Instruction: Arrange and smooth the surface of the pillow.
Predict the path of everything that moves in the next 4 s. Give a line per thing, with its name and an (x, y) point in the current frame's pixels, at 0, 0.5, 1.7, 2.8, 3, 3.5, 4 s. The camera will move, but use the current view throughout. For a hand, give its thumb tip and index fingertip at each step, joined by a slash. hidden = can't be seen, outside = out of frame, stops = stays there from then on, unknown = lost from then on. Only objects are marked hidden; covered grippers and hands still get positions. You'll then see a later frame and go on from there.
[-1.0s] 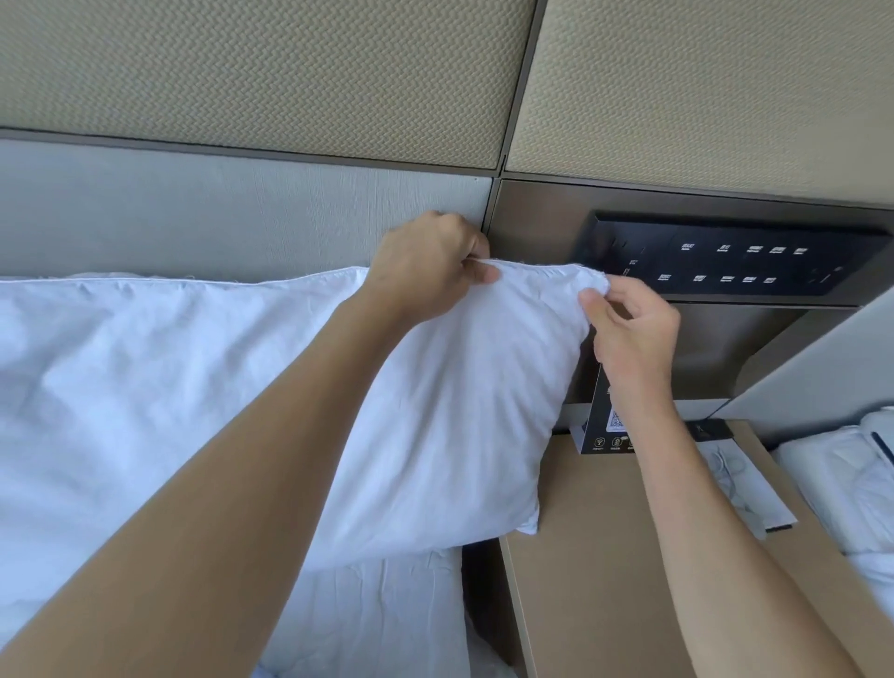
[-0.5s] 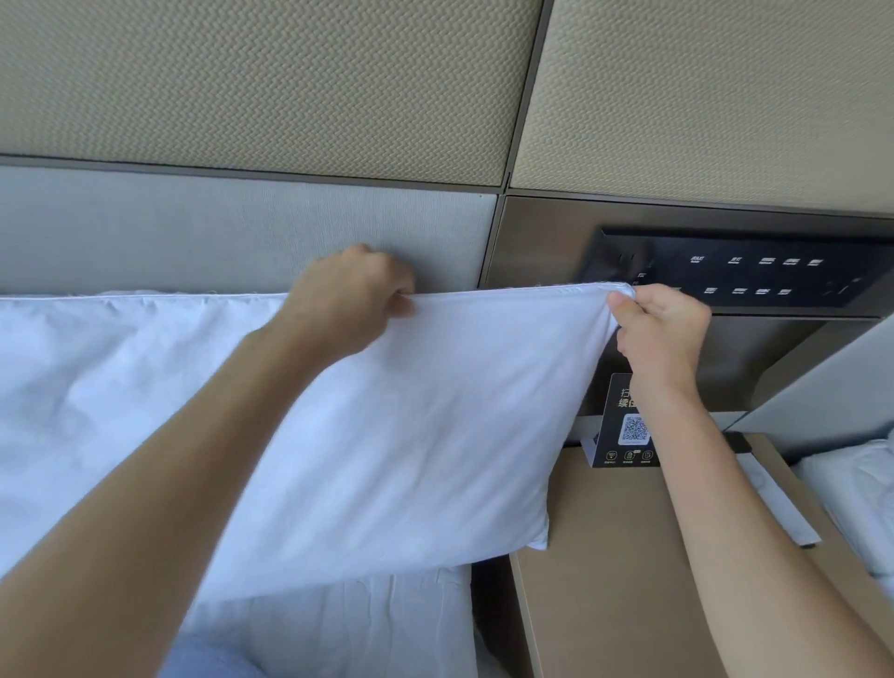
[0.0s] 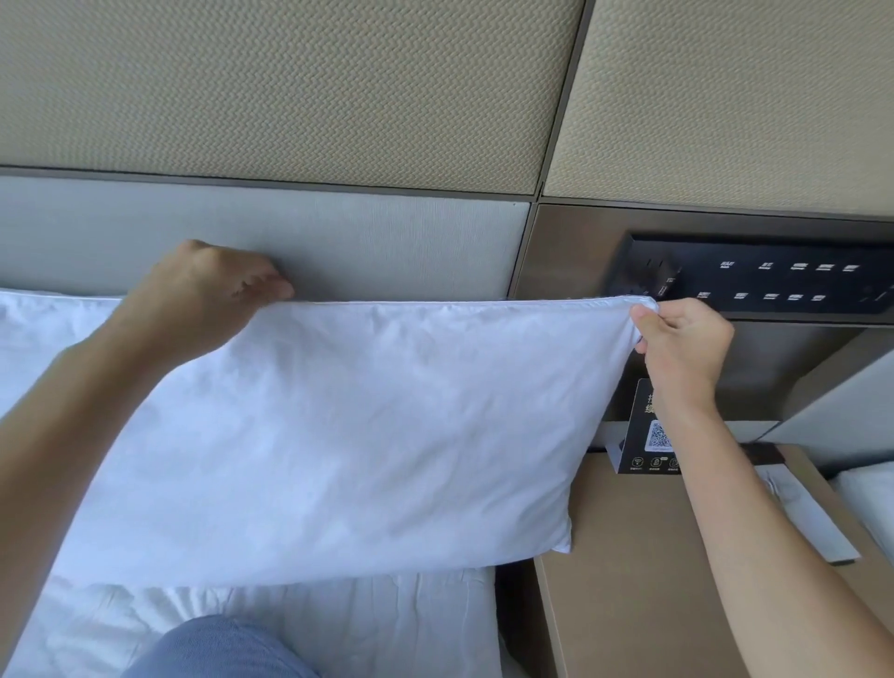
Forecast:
white pillow: (300, 440) (287, 441) (295, 441) (239, 451) (197, 464) (235, 441) (197, 431)
left hand: (275, 289)/(273, 290) (268, 312)/(260, 309) (110, 302)/(98, 307) outside outside (30, 562)/(52, 547) (26, 580)/(10, 588)
right hand: (638, 310)/(640, 319) (657, 329)/(663, 305) (296, 304)/(303, 293) (55, 306)/(48, 312) outside outside outside

